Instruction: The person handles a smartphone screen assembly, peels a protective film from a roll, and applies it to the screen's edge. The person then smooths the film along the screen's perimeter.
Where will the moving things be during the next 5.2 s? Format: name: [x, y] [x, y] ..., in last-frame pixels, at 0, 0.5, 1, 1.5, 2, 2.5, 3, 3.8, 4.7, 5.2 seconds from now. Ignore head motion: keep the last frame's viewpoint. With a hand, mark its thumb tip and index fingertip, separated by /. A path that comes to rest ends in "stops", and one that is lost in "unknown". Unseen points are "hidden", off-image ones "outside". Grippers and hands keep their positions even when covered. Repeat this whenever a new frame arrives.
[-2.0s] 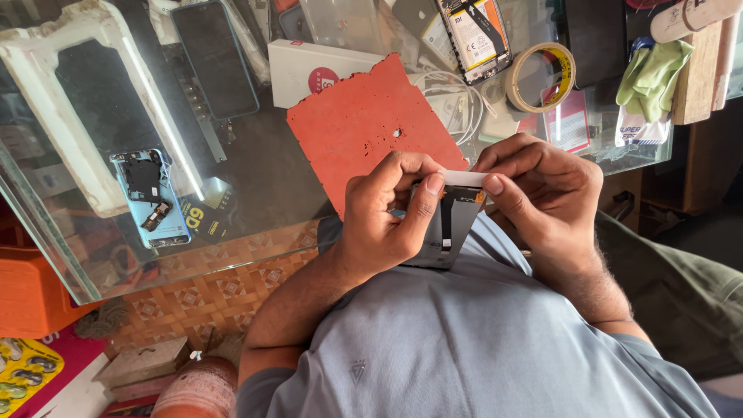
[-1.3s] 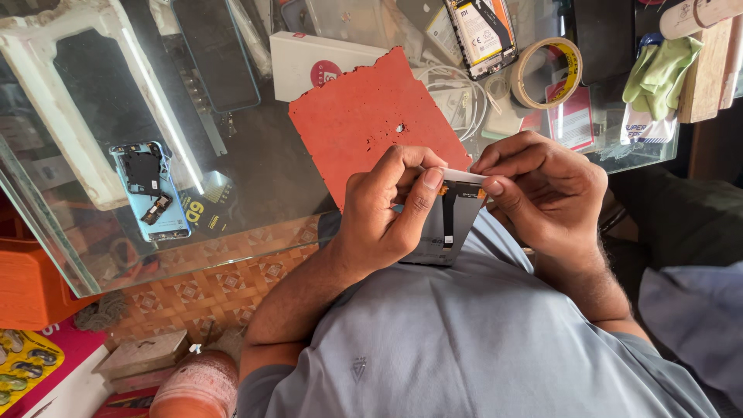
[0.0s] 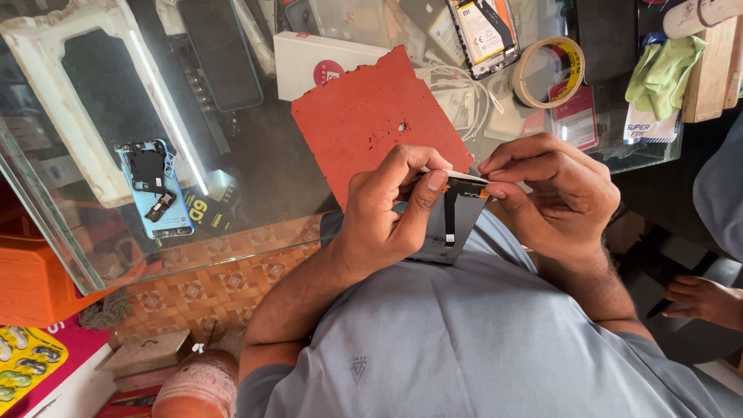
left hand: [442, 176]/[440, 167] [438, 177]/[438, 169] [437, 191]/[438, 170] [445, 183]/[439, 173] [441, 179]/[434, 172] stops

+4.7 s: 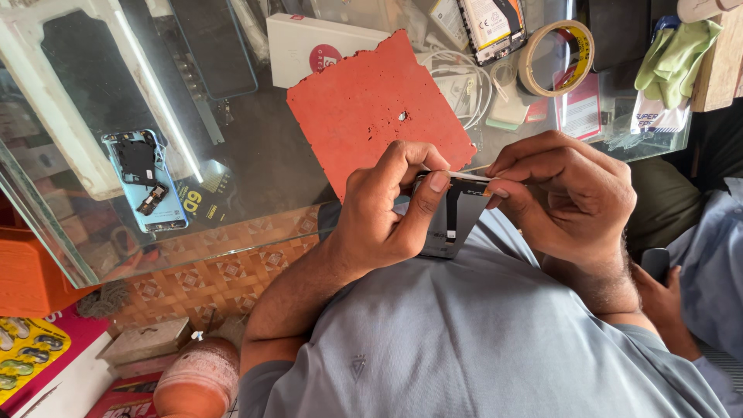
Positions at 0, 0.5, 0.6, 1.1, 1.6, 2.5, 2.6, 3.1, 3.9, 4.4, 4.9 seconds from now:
white film strip: [471, 176] [474, 177] [474, 177] [485, 181] [476, 180] [474, 190] [473, 190] [482, 192] [510, 172] [490, 187] [499, 189]
left hand: [442, 176]/[437, 165] [444, 176]/[436, 166] [443, 176]/[436, 166] [447, 183]/[440, 173] [443, 182]/[437, 171] [442, 187]/[436, 177] [441, 186]/[437, 177] [446, 190]/[440, 178] [459, 193]/[453, 182] [457, 196]/[448, 189] [457, 192]/[446, 191]
right hand: [486, 182]/[505, 175] [483, 184]/[509, 171] [485, 184]/[508, 172] [514, 196]/[504, 176] [497, 181]/[508, 175] [497, 187]/[514, 181] [495, 191]/[513, 182] [505, 186]/[519, 185] [537, 175]/[548, 169] [512, 187]/[527, 182] [501, 183]/[521, 185]

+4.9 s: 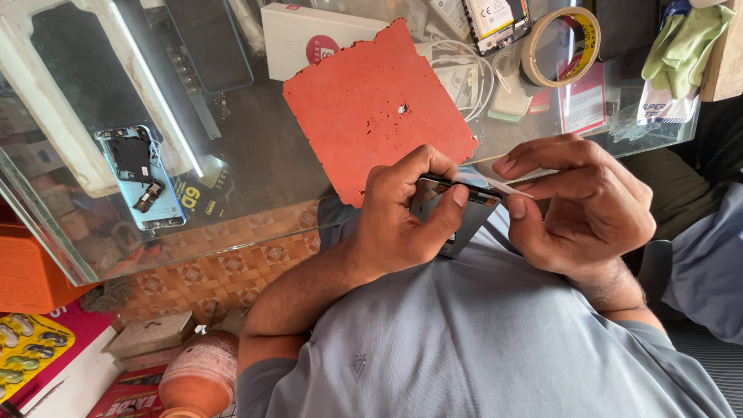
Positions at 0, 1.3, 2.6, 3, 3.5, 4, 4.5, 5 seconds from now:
smartphone screen assembly: [453, 215] [458, 217] [454, 215] [453, 217] [453, 218] [463, 232] [463, 229] [462, 221]
white film strip: [506, 188] [477, 188] [482, 184] [478, 182] [471, 181] [482, 215] [488, 211] [487, 198]
left hand: [462, 190]/[451, 188] [468, 190]/[456, 179] [450, 194]/[451, 173] [443, 179]/[446, 171] [438, 175]/[439, 168] [454, 206]/[449, 199] [451, 206]/[449, 197] [449, 191]/[452, 184]
right hand: [509, 181]/[529, 184] [497, 179]/[521, 182] [497, 184]/[520, 186] [494, 183]/[514, 183] [489, 185]/[513, 184] [503, 209]/[537, 220] [506, 207]/[541, 216] [507, 194]/[539, 199]

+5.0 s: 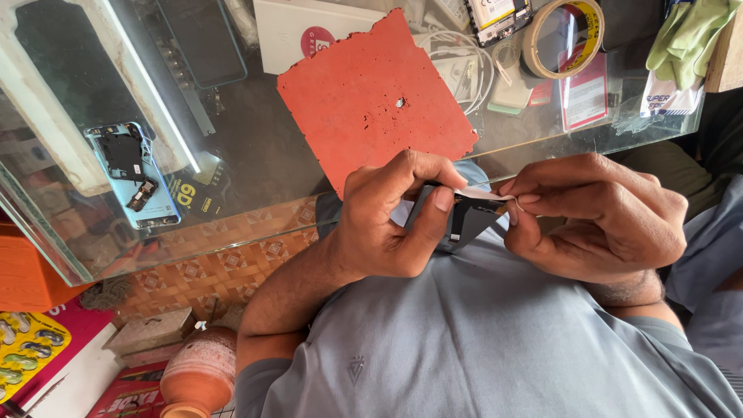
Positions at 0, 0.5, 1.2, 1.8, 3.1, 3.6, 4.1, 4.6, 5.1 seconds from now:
smartphone screen assembly: [459, 218] [455, 212] [455, 209] [456, 211] [459, 214] [440, 217] [415, 202] [425, 201] [430, 197]
white film strip: [484, 194] [480, 184] [470, 183] [492, 182] [484, 185] [453, 165] [419, 144] [443, 162] [445, 152]
left hand: [445, 187]/[448, 181] [445, 177]/[442, 168] [436, 180]/[443, 165] [460, 184]/[451, 176] [457, 178]/[454, 170] [426, 172]/[437, 160] [414, 160]/[419, 139] [421, 170]/[415, 155] [426, 161]/[419, 156]
right hand: [504, 190]/[537, 194] [499, 182]/[531, 189] [495, 175]/[528, 194] [502, 173]/[546, 188] [497, 188]/[536, 199] [479, 168]/[495, 163] [450, 147]/[460, 136] [464, 155]/[485, 149] [468, 152]/[482, 144]

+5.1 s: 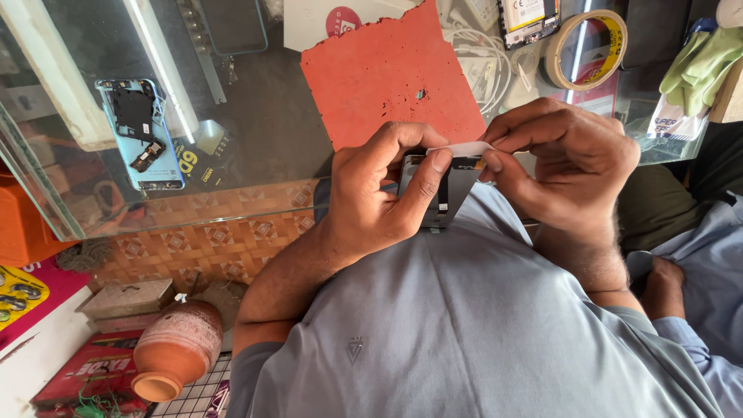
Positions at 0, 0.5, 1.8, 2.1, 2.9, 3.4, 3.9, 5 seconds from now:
smartphone screen assembly: [441, 192] [443, 191] [447, 192] [455, 194] [457, 195] [458, 195] [464, 195] [476, 199]
white film strip: [463, 147] [467, 157] [468, 162] [479, 172] [478, 173] [477, 172] [485, 174] [493, 174]
left hand: [443, 154]/[436, 148] [445, 158]/[436, 149] [448, 162]/[439, 151] [452, 168]/[448, 158] [467, 175]/[459, 164] [467, 175]/[457, 168] [471, 170]/[465, 161] [483, 175]/[477, 164]
right hand: [487, 150]/[503, 144] [485, 158]/[499, 154] [481, 164]/[505, 161] [494, 184]/[505, 152] [485, 167]/[500, 161] [482, 167]/[500, 168] [492, 165]/[509, 166] [508, 173]/[522, 171]

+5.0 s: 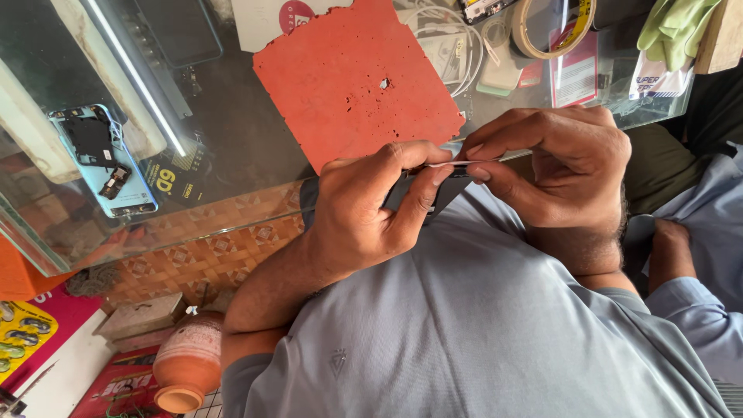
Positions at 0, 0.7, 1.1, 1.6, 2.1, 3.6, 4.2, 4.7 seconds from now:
smartphone screen assembly: [439, 193] [437, 192] [422, 189] [430, 192] [429, 201] [430, 186] stops
white film strip: [454, 164] [453, 163] [455, 171] [491, 155] [491, 189] [471, 158] [462, 159] [451, 153]
left hand: [443, 167]/[434, 156] [444, 167]/[438, 151] [451, 190]/[441, 146] [439, 181]/[440, 164] [450, 195]/[443, 183] [452, 175]/[451, 159] [451, 173]/[451, 155] [450, 172]/[449, 152]
right hand: [470, 160]/[484, 156] [464, 158]/[481, 152] [464, 157]/[478, 149] [496, 151]/[510, 145] [501, 164]/[514, 155] [472, 156]/[482, 147] [467, 153]/[483, 145] [464, 149]/[482, 143]

